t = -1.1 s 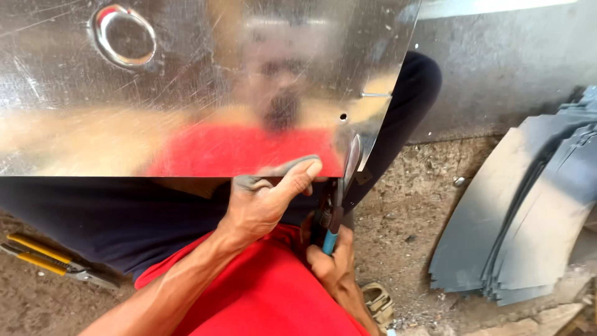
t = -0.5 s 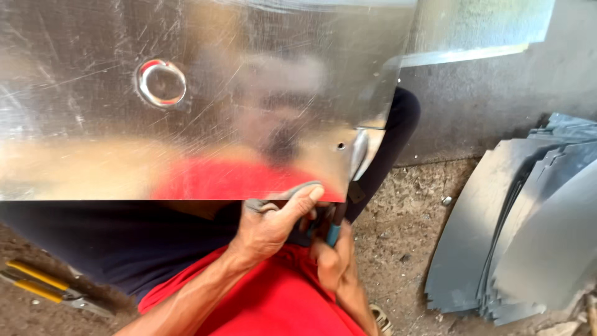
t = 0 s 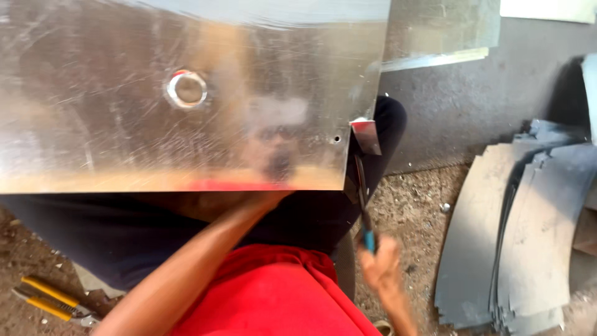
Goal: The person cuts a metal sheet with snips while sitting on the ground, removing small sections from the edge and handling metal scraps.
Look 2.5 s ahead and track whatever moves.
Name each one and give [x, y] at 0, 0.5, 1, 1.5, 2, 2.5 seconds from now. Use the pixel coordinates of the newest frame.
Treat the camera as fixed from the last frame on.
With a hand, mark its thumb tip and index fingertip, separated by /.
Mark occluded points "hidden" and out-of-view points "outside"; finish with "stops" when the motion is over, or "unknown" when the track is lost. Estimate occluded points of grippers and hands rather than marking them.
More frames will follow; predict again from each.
large shiny metal sheet: [191, 93] [176, 90] [208, 72] [270, 79] [272, 83] [146, 129]
blue-handled tin snips: [364, 207] [342, 214] [363, 207] [375, 195] [380, 191] [357, 243]
left hand: [312, 171]/[311, 158] [337, 153]/[333, 138] [318, 158]/[317, 152] [375, 165]/[370, 155] [374, 164]/[376, 151] [228, 208]/[229, 176]
right hand: [363, 244]/[360, 241] [334, 259]/[332, 252] [341, 253]/[330, 225] [348, 239]/[339, 228] [349, 233]/[341, 222] [365, 278]/[357, 265]

